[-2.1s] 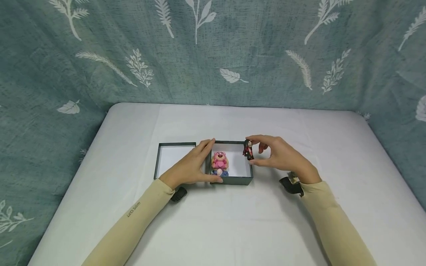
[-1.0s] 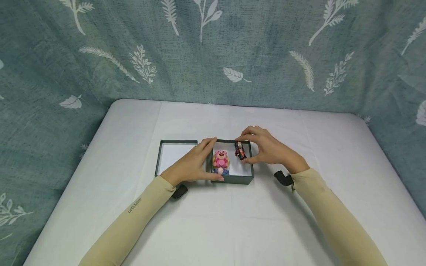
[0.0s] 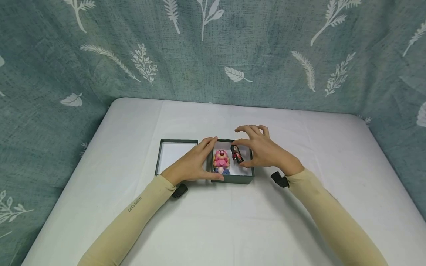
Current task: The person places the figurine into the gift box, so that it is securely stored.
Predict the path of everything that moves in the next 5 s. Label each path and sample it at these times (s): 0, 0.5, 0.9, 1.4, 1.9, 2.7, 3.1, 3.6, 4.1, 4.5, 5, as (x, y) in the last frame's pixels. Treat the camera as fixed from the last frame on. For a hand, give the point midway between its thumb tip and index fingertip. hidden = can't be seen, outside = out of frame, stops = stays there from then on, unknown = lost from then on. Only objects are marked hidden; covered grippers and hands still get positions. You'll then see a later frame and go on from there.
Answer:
right hand: (240, 156) (236, 157) (236, 158) (236, 158) (237, 157) (238, 157) (238, 157) (238, 157) (241, 155) (243, 156) (259, 155)

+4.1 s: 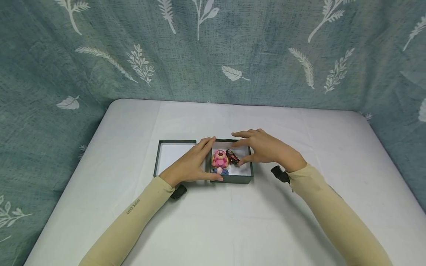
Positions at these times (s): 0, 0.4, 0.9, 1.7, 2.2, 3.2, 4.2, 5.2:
right hand: (240, 155) (242, 156) (258, 155) (306, 168) (304, 176) (297, 176) stops

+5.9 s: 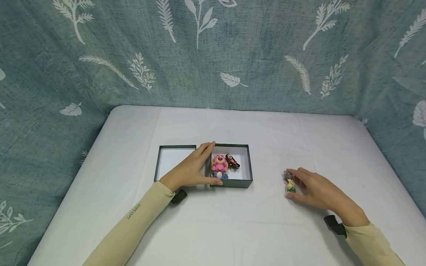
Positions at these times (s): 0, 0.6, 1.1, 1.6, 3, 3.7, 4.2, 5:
gray animal figurine in yellow and green outfit: (290, 182) (292, 179) (286, 173) (278, 170) (241, 161) (235, 166) (233, 170) (233, 172)
right hand: (289, 182) (291, 178) (287, 173) (278, 170) (243, 162) (237, 167) (236, 170) (237, 172)

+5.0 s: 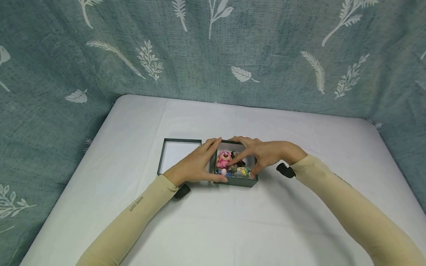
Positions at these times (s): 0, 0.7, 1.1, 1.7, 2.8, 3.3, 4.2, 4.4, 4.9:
right hand: (243, 170) (243, 172) (244, 172) (245, 171) (246, 173) (245, 173) (243, 167) (240, 164) (222, 160)

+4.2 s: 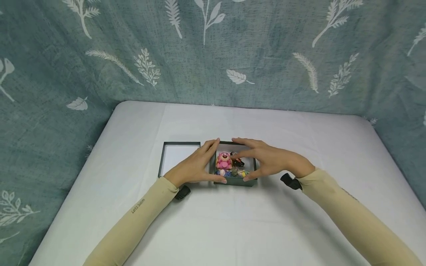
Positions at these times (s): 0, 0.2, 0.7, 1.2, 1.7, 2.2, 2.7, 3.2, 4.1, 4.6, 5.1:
dark green gift box lid with white interior: (180, 160) (180, 160) (180, 160) (180, 160) (180, 160) (180, 160) (180, 160) (180, 150) (200, 143) (227, 139) (232, 135)
left hand: (227, 157) (226, 157) (198, 147) (178, 146) (167, 150) (173, 163) (172, 165) (172, 152) (189, 144) (214, 132) (217, 129)
right hand: (241, 167) (238, 164) (220, 160) (203, 163) (203, 168) (203, 170) (203, 168) (202, 160) (222, 151) (247, 145) (253, 139)

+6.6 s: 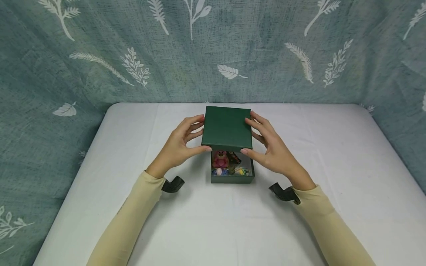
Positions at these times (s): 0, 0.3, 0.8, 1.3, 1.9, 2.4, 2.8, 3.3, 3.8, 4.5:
dark green gift box lid with white interior: (227, 128) (228, 131) (228, 135) (229, 143) (231, 152) (232, 155) (232, 156) stops
left hand: (213, 133) (213, 134) (213, 137) (215, 144) (220, 155) (221, 158) (223, 158) (222, 160) (222, 161) (223, 163)
right hand: (248, 134) (251, 132) (250, 134) (249, 141) (247, 152) (248, 154) (249, 155) (248, 156) (247, 157) (247, 159)

